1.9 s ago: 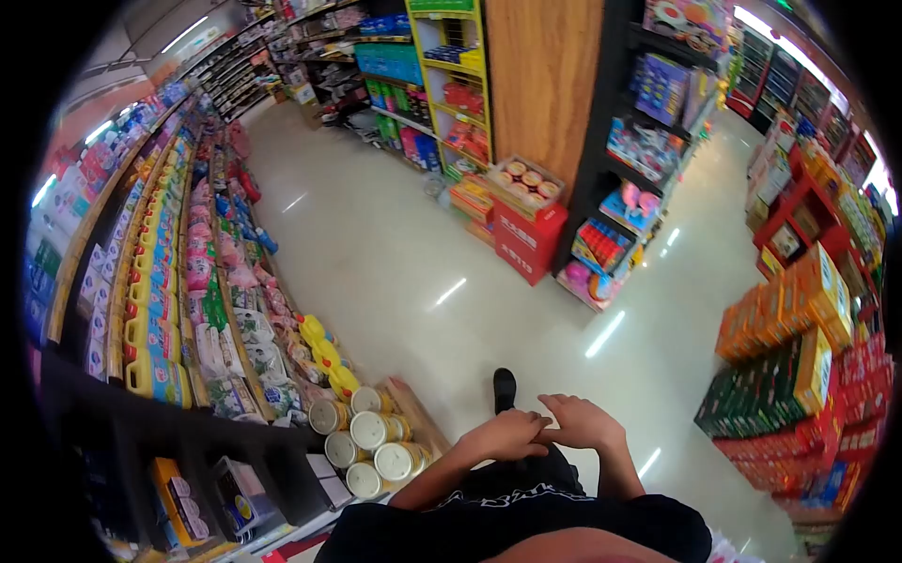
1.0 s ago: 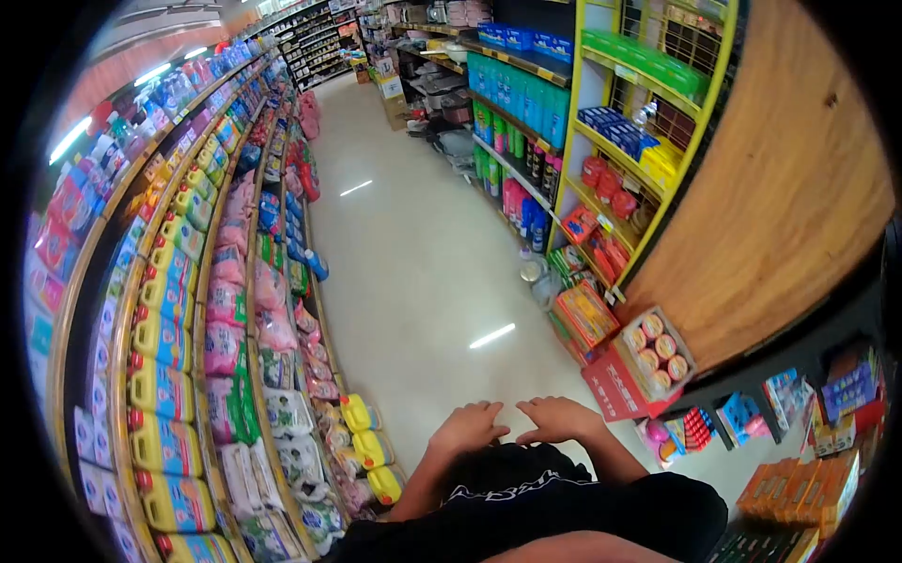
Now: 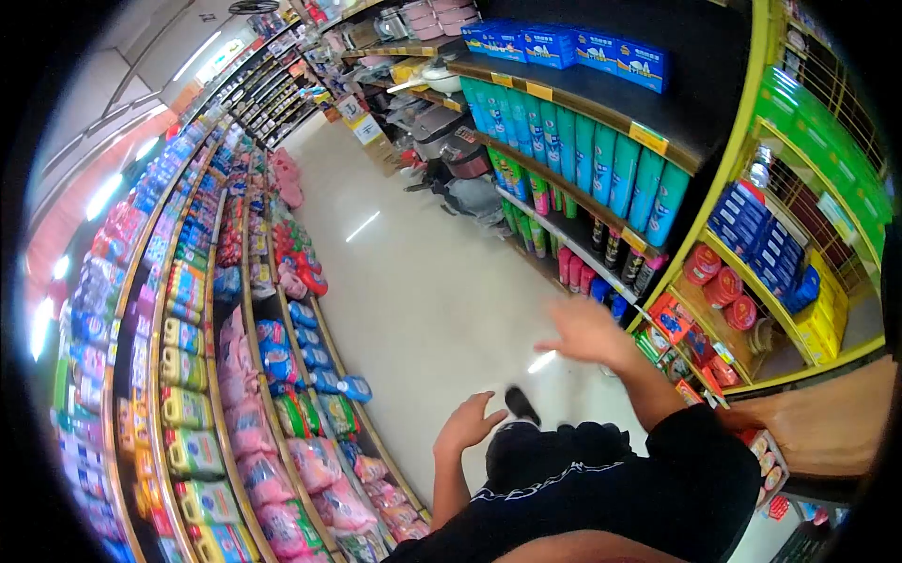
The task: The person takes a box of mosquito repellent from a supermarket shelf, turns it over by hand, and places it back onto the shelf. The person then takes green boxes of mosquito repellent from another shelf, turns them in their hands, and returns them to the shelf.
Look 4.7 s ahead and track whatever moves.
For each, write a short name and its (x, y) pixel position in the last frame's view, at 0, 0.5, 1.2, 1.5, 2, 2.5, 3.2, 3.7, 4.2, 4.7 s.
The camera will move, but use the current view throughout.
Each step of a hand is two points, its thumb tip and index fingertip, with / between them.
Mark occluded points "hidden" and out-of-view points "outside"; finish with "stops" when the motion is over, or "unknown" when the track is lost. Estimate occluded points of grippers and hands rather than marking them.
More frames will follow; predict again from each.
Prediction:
blue mosquito repellent box: (550, 46) (550, 46) (546, 36) (543, 34) (470, 93) (391, 306) outside hidden hidden hidden
left hand: (505, 412)/(490, 392) (448, 190)/(440, 175) (526, 41)/(523, 22) (522, 41)/(522, 29) (443, 90)/(425, 77) (400, 264)/(428, 241) outside unknown
right hand: (543, 349)/(546, 304) (527, 99)/(550, 73) (534, 44)/(548, 27) (530, 39)/(540, 29) (454, 117)/(458, 117) (365, 310)/(337, 345) outside unknown

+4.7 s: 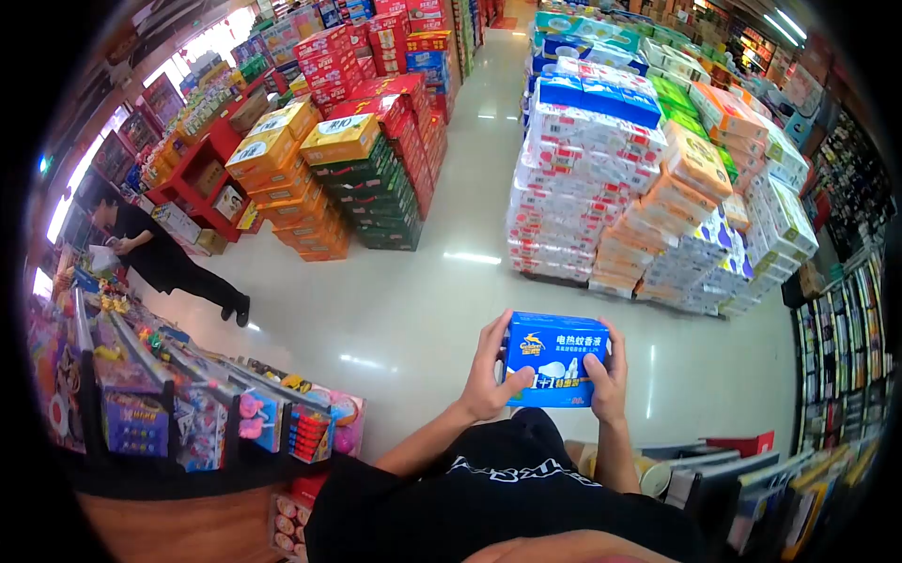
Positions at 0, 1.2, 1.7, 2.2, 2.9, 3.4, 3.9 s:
blue mosquito repellent box: (555, 360) (564, 69) (562, 70) (562, 80) stops
left hand: (529, 373)/(507, 313) (554, 55)/(548, 59) (549, 61)/(535, 69) (519, 171)/(510, 178) (441, 502)/(418, 483) outside outside
right hand: (587, 360)/(601, 318) (579, 59)/(586, 65) (580, 72)/(582, 67) (562, 89)/(554, 75) (466, 464)/(417, 474) outside outside

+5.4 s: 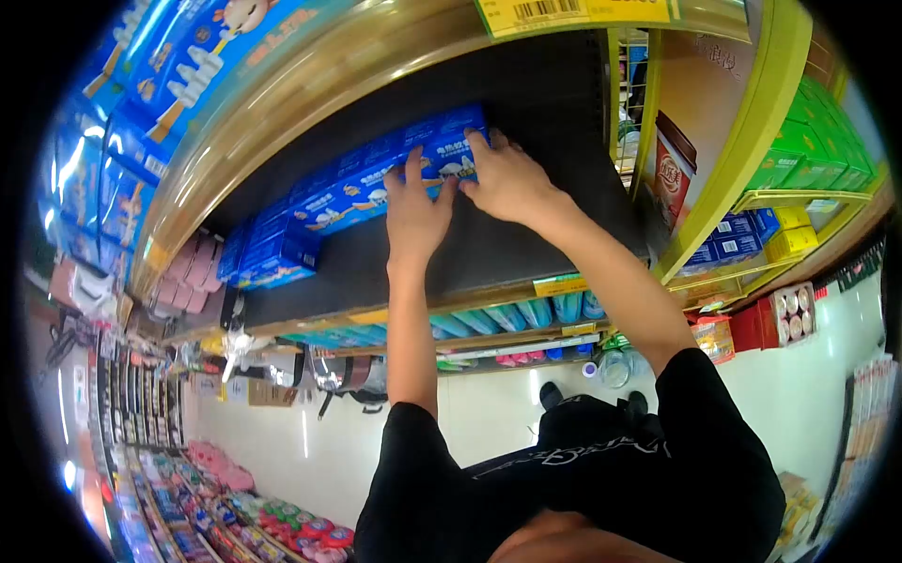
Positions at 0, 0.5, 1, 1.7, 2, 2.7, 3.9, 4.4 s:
blue mosquito repellent box: (454, 146) (497, 196) (846, 472) hidden hidden hidden hidden hidden
left hand: (450, 180)/(414, 148) (507, 257)/(459, 240) (798, 476)/(797, 513) unknown
right hand: (469, 184)/(475, 130) (553, 256)/(560, 217) (827, 447)/(855, 416) unknown

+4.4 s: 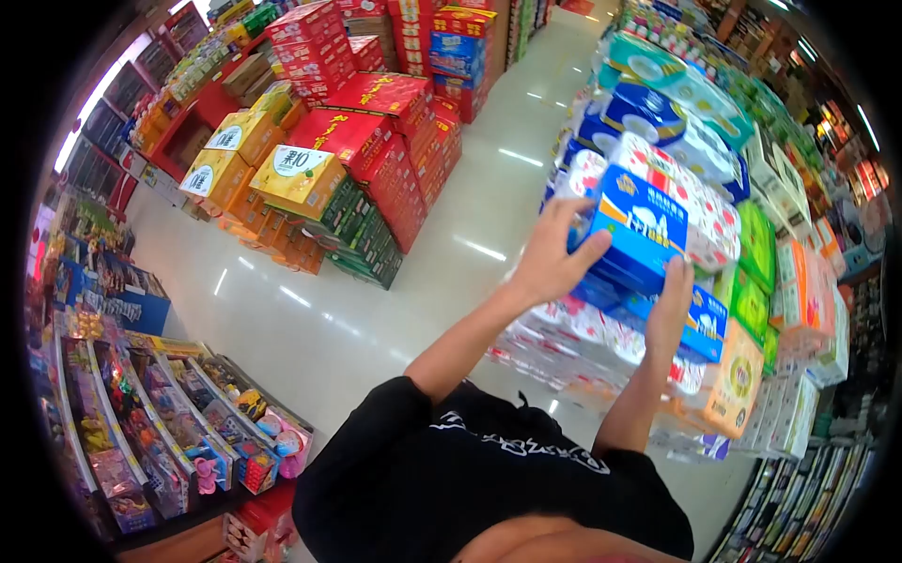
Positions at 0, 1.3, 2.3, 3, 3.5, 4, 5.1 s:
blue mosquito repellent box: (636, 229) (109, 326) (90, 236) (84, 224) (86, 211) (86, 213) (90, 302)
left hand: (606, 237)/(588, 201) (136, 343)/(120, 346) (102, 249)/(94, 244) (96, 219)/(93, 212) (97, 207)/(94, 199) (99, 208)/(96, 199) (101, 281)/(97, 264)
right hand: (679, 259)/(670, 253) (107, 313)/(110, 267) (84, 228)/(83, 213) (84, 207)/(79, 205) (88, 194)/(83, 196) (87, 198)/(80, 201) (83, 284)/(75, 303)

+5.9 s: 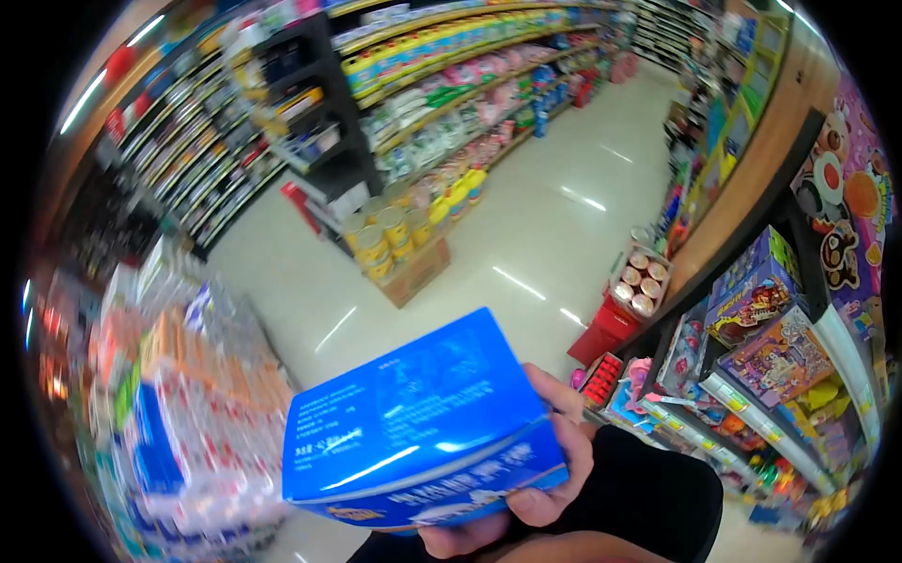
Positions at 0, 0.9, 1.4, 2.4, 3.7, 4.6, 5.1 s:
blue mosquito repellent box: (420, 425) (572, 73) (651, 70) (747, 103) stops
left hand: (486, 503)/(448, 543) (569, 104)/(550, 96) (636, 67)/(631, 61) (738, 97)/(742, 96) (644, 99)/(647, 108) (503, 146)/(494, 164) (389, 243)/(387, 271)
right hand: (516, 505)/(550, 428) (588, 79)/(607, 70) (653, 72)/(669, 81) (740, 103)/(749, 105) (642, 102)/(647, 108) (476, 180)/(449, 186) (330, 242)/(304, 262)

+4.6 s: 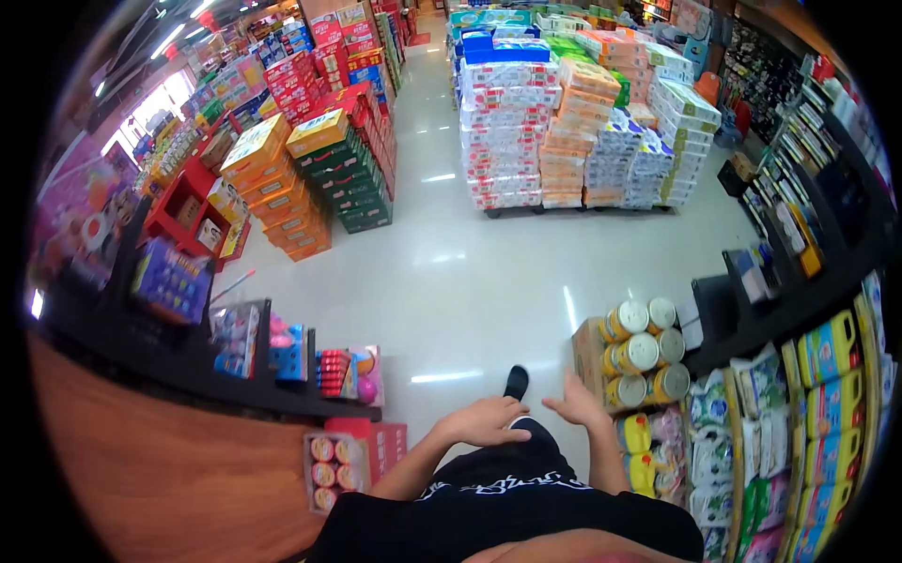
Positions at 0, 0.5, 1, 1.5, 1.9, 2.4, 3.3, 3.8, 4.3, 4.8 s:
blue mosquito repellent box: (478, 46) (478, 46) (478, 46) (478, 46) (473, 46) (430, 66) (383, 458) outside hidden hidden
left hand: (526, 437)/(524, 412) (497, 214)/(482, 210) (478, 107)/(469, 107) (464, 55)/(454, 60) (476, 34)/(463, 36) (466, 56)/(462, 55) (429, 434)/(461, 481) outside unknown
right hand: (546, 399)/(568, 364) (524, 162)/(527, 146) (523, 116)/(531, 114) (495, 44)/(499, 41) (486, 38)/(489, 37) (462, 52)/(452, 42) (367, 410)/(339, 421) outside unknown

